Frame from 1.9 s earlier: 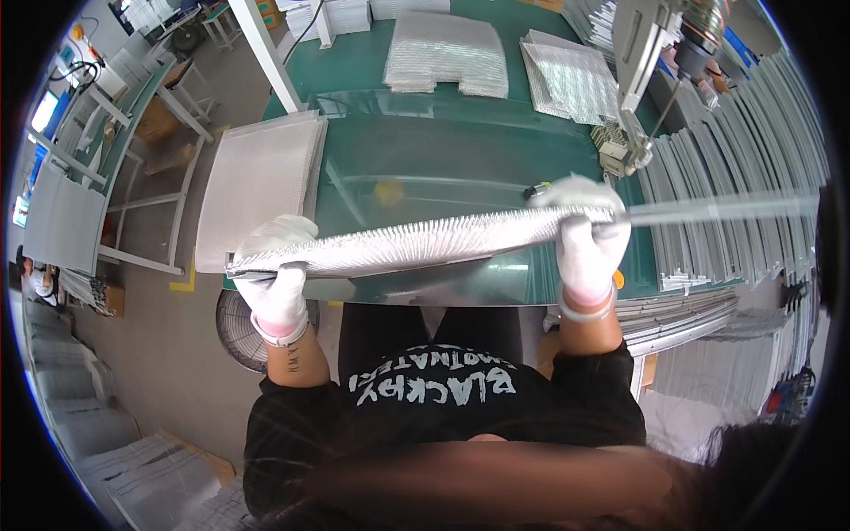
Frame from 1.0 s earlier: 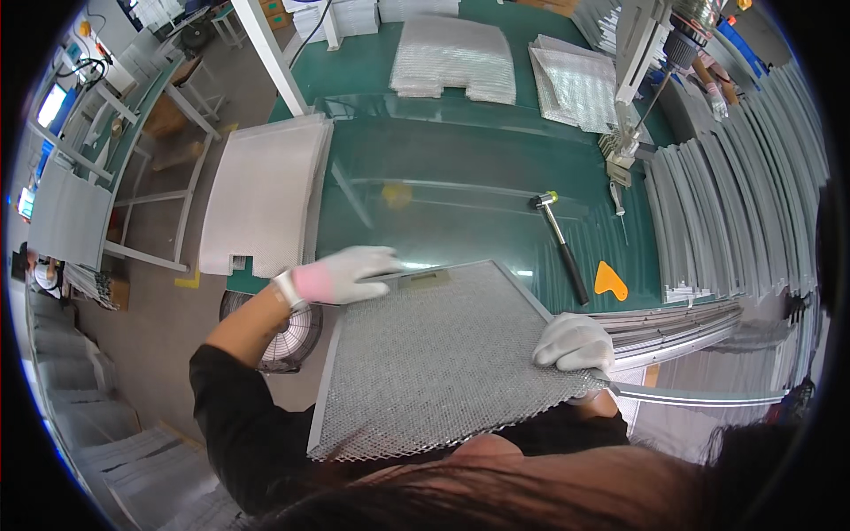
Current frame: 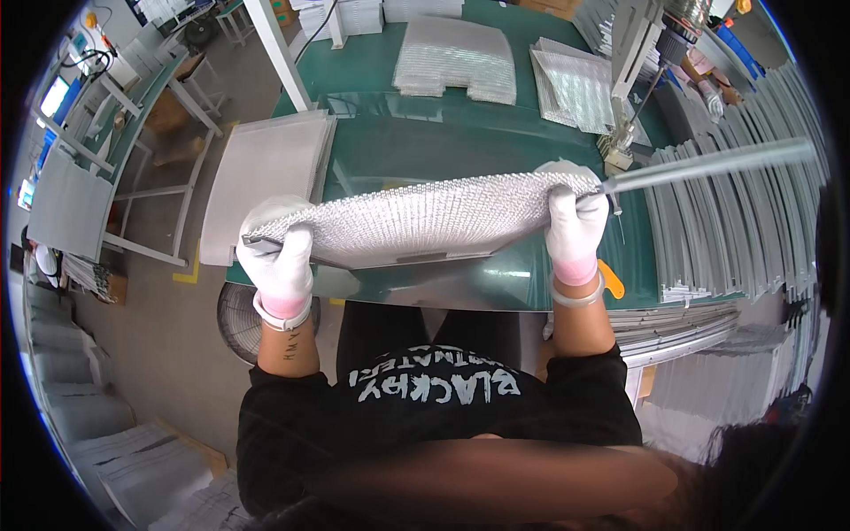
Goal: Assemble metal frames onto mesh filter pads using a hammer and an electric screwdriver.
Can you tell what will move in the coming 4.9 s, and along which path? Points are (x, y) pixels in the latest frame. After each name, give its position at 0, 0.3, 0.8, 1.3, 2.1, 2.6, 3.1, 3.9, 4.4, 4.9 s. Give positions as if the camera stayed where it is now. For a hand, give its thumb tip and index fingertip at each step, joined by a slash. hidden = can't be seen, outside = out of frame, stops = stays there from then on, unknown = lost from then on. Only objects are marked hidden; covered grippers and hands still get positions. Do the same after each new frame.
metal-framed mesh filter: (425, 223) (419, 216) (422, 190) (417, 196) (418, 217) (405, 233) (391, 244) (379, 218) (385, 228) (450, 209)
left hand: (301, 225)/(290, 207) (302, 213)/(294, 197) (309, 160)/(301, 146) (307, 166)/(299, 158) (307, 195)/(300, 177) (317, 203)/(311, 184) (310, 196)/(296, 178) (292, 164)/(266, 146) (290, 175)/(268, 153) (425, 161)/(457, 138)
right hand: (548, 186)/(544, 175) (521, 200)/(528, 176) (460, 252)/(516, 212) (521, 211)/(521, 189) (539, 177)/(580, 112) (510, 198)/(461, 172) (447, 207)/(383, 184) (446, 174)/(367, 144) (444, 185)/(379, 159) (556, 261)/(569, 237)

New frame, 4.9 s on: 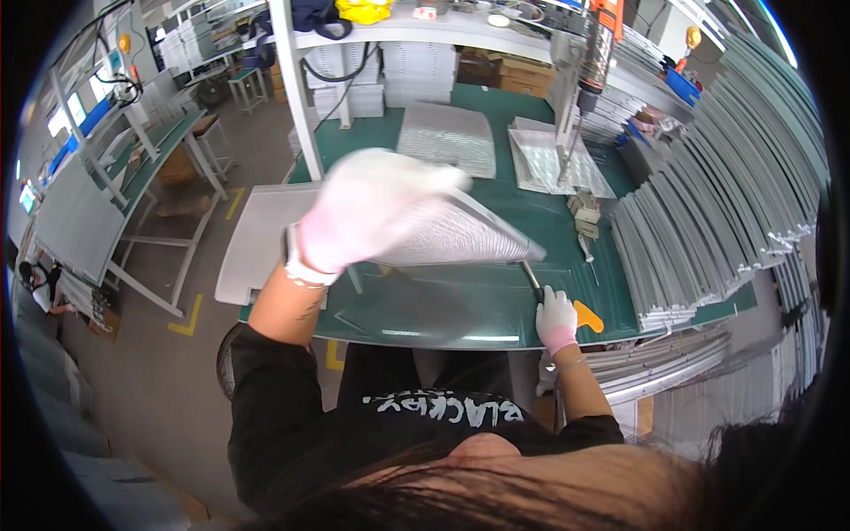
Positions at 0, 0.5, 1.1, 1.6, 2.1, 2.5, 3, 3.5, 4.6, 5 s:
metal-framed mesh filter: (445, 236) (423, 237) (424, 234) (423, 238) (423, 230) (424, 230) (426, 229) (425, 223) (422, 240) (430, 318)
black-handled hammer: (538, 289) (655, 258) (576, 290) (546, 302) stops
orange electric screwdriver with screw feeder: (598, 53) (598, 53) (598, 53) (609, 74) (661, 105) (662, 109) (611, 104) (582, 94) (620, 105) (599, 122)
left hand: (427, 204)/(448, 187) (530, 259)/(512, 238) (533, 258)/(513, 241) (535, 254)/(519, 259) (538, 244)/(527, 241) (541, 246)/(526, 242) (538, 241)/(538, 232) (541, 250)/(538, 237) (525, 273)/(510, 273) (384, 405)/(387, 396)
right hand: (537, 307)/(547, 286) (647, 304)/(664, 259) (585, 321)/(584, 286) (622, 68)/(646, 39) (693, 56)/(663, 24) (694, 64)/(676, 31) (640, 51)/(617, 47) (597, 91)/(557, 71) (663, 50)/(638, 36) (639, 83)/(604, 73)

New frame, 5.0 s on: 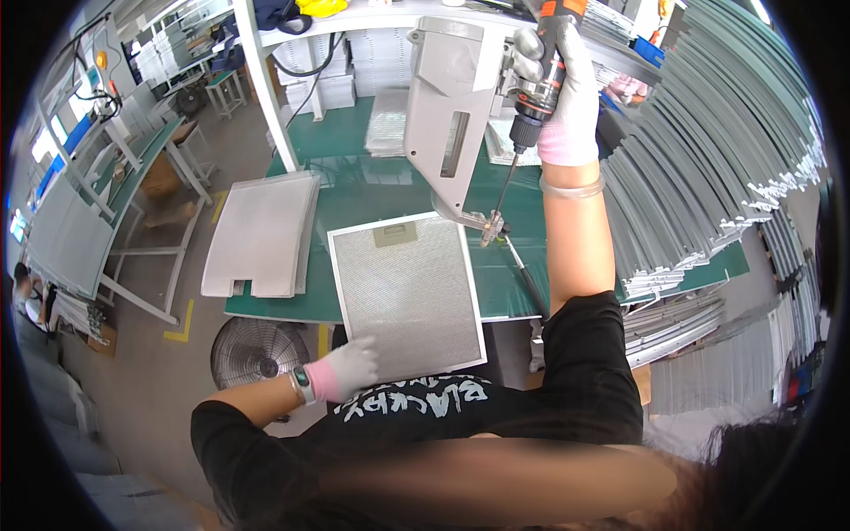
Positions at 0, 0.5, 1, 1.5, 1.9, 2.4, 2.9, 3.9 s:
metal-framed mesh filter: (408, 295) (444, 332) (460, 352) (461, 358) (464, 362) (448, 339) (406, 247) (616, 347)
orange electric screwdriver with screw feeder: (542, 77) (526, 131) (529, 161) (517, 202) (524, 203) (548, 91) (549, 75) (549, 75)
left hand: (368, 385)/(371, 375) (430, 295)/(427, 282) (443, 334)/(433, 321) (451, 344)/(455, 325) (455, 353)/(464, 332) (439, 315)/(428, 303) (400, 170)/(382, 171) (309, 254)/(288, 220)
right hand: (573, 32)/(540, 28) (534, 101)/(508, 73) (545, 139)/(514, 99) (524, 209)/(489, 168) (534, 230)/(486, 189) (564, 68)/(536, 66) (582, 96)/(613, 54) (668, 384)/(662, 386)

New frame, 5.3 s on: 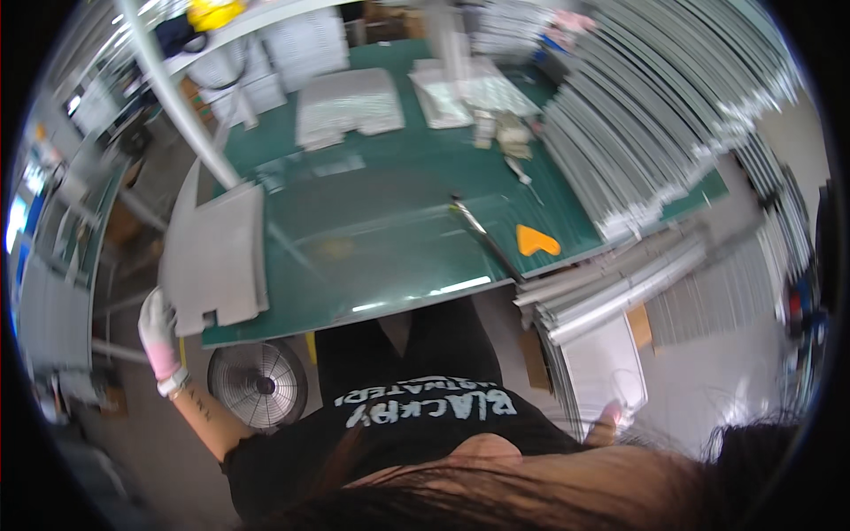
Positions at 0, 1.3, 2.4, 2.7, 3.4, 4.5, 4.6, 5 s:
metal-framed mesh filter: (600, 365) (605, 373) (335, 242) (330, 180) (353, 190) (402, 302) (428, 312) (633, 356)
black-handled hammer: (483, 236) (483, 236) (483, 236) (470, 224) (636, 194) (488, 219) stops
left hand: (156, 296)/(161, 289) (318, 288)/(311, 270) (343, 339)/(354, 274) (409, 279)/(384, 271) (438, 221)/(411, 151) (237, 343)/(284, 340) (277, 316)/(324, 304) (253, 336)/(245, 296)
right hand: (618, 404)/(631, 410) (619, 419)/(617, 422) (398, 185)/(397, 169) (483, 243)/(488, 215) (619, 251)/(635, 190) (487, 260)/(485, 251) (524, 278)/(519, 274) (663, 395)/(656, 390)

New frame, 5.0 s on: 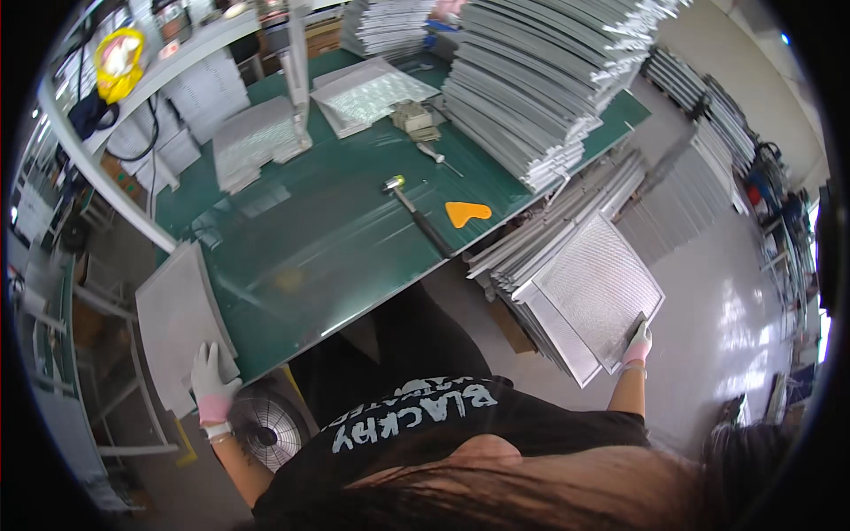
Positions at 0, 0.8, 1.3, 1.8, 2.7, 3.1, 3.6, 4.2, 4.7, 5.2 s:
metal-framed mesh filter: (600, 289) (550, 277) stops
fine notched mesh sheet: (179, 319) (271, 269) (303, 241) (303, 246) (303, 246) (303, 246) (303, 246) (303, 246) hidden hidden
coarse notched mesh sheet: (258, 141) (258, 141) (258, 141) (256, 131) (236, 127) (240, 122) (252, 123) (246, 201) (296, 243) (300, 246)
left hand: (233, 382)/(214, 346) (346, 303)/(331, 284) (274, 193)/(260, 179) (246, 161)/(223, 156) (209, 206)/(210, 195) (234, 215)/(223, 204) (317, 308)/(285, 285) (259, 294)/(236, 280) (299, 311)/(270, 299) (296, 312)/(267, 299)
right hand: (649, 320)/(640, 318) (615, 328)/(624, 330) (341, 223)/(333, 200) (288, 150)/(298, 130) (297, 151)/(292, 133) (276, 111)/(276, 92) (276, 121)/(273, 106) (329, 176)/(319, 152) (379, 251)/(372, 226) (377, 259)/(370, 236)

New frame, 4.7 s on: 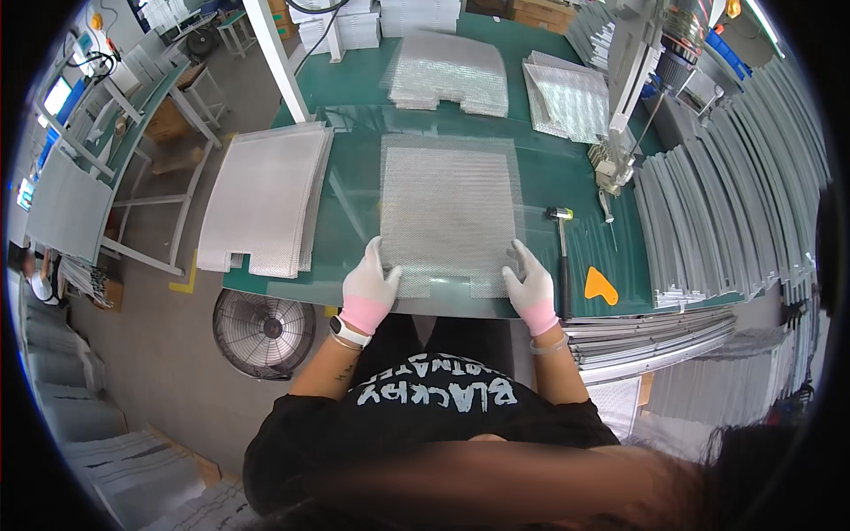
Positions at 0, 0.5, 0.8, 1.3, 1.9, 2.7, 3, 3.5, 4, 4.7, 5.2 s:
shiny notched mesh sheet: (570, 98) (570, 98) (570, 98) (566, 78) (551, 52) (450, 212) (448, 219) (448, 216) (455, 241) (448, 246) (447, 249)
left hand: (398, 268)/(377, 238) (393, 265)/(372, 235) (393, 267)/(373, 231) (390, 264)/(375, 227) (434, 268)/(437, 235) (414, 253)/(388, 212) (413, 250)/(389, 212) (411, 248)/(392, 207) (429, 318)/(429, 293) (421, 321)/(429, 324) (439, 326)/(442, 337)
right hand: (509, 268)/(518, 240) (500, 271)/(509, 246) (508, 261)/(515, 242) (569, 118)/(589, 112) (576, 149)/(610, 129) (504, 260)/(526, 223) (499, 257)/(518, 229) (521, 233)/(528, 225) (608, 172)/(609, 171) (460, 333)/(450, 329) (473, 321)/(460, 330)

